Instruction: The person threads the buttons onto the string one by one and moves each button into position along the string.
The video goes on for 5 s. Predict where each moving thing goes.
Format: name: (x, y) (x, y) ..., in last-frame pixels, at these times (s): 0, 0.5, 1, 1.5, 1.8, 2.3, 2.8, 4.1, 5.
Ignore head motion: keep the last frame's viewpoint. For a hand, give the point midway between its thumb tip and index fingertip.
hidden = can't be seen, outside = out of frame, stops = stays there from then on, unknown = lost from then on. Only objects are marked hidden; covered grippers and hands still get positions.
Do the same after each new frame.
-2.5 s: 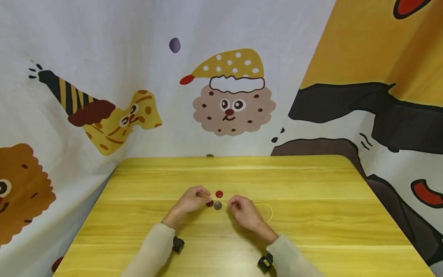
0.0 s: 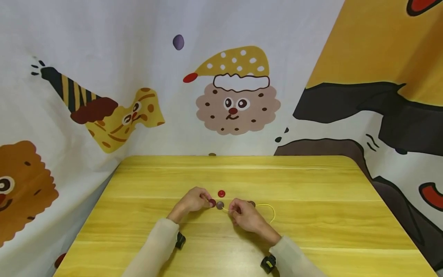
dark red button: (213, 203) (212, 203) (212, 201) (212, 198) (212, 197) (211, 195) (212, 194) (219, 194) (222, 195)
left hand: (212, 204) (212, 204) (212, 202) (211, 199) (211, 197) (210, 195) (211, 194) (218, 194) (221, 195)
right hand: (231, 214) (230, 215) (229, 213) (232, 207) (233, 205) stops

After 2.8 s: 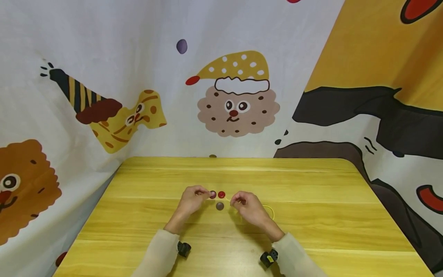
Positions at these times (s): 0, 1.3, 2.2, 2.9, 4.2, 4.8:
dark red button: (213, 195) (220, 194) (222, 195) (224, 196) stops
left hand: (211, 195) (218, 194) (221, 195) (223, 197) stops

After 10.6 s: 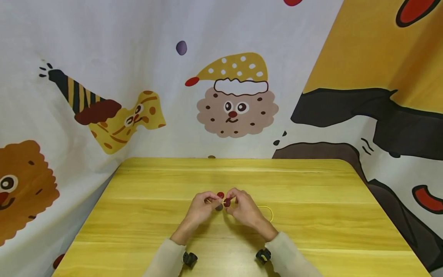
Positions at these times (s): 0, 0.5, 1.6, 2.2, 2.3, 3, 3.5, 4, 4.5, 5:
yellow string: (267, 207) (268, 207) (269, 208) (229, 203) stops
dark red button: (227, 202) (229, 203) (233, 204) (237, 204) (238, 204) (241, 205) stops
right hand: (227, 206) (229, 206) (233, 207) (237, 207) (238, 207) (240, 208) stops

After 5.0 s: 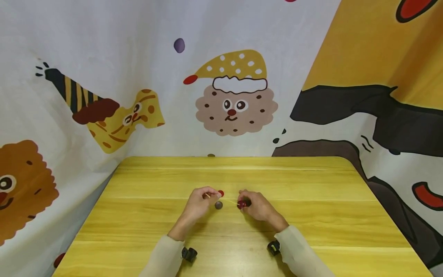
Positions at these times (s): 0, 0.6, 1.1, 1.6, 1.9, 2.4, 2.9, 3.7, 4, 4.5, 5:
yellow string: (231, 202) (231, 202) (268, 206) stops
left hand: (221, 196) (221, 197) (222, 197) (222, 197) (222, 197) (222, 199) (222, 200) (219, 204) stops
right hand: (241, 208) (239, 206) (230, 202) (224, 204) (223, 205) (227, 207) (228, 208) (228, 211) stops

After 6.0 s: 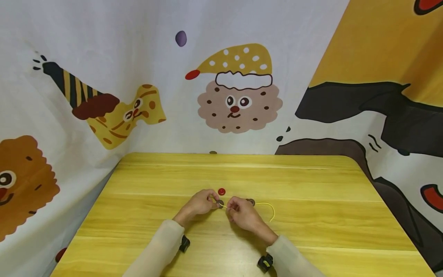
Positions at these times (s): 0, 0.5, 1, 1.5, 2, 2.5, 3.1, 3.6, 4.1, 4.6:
left hand: (220, 205) (220, 206) (219, 206) (219, 206) (219, 204) (217, 201) (217, 199) (218, 196) stops
right hand: (228, 212) (228, 212) (228, 213) (229, 210) (231, 204) (233, 201) (235, 199) (235, 199) (234, 200) (232, 202)

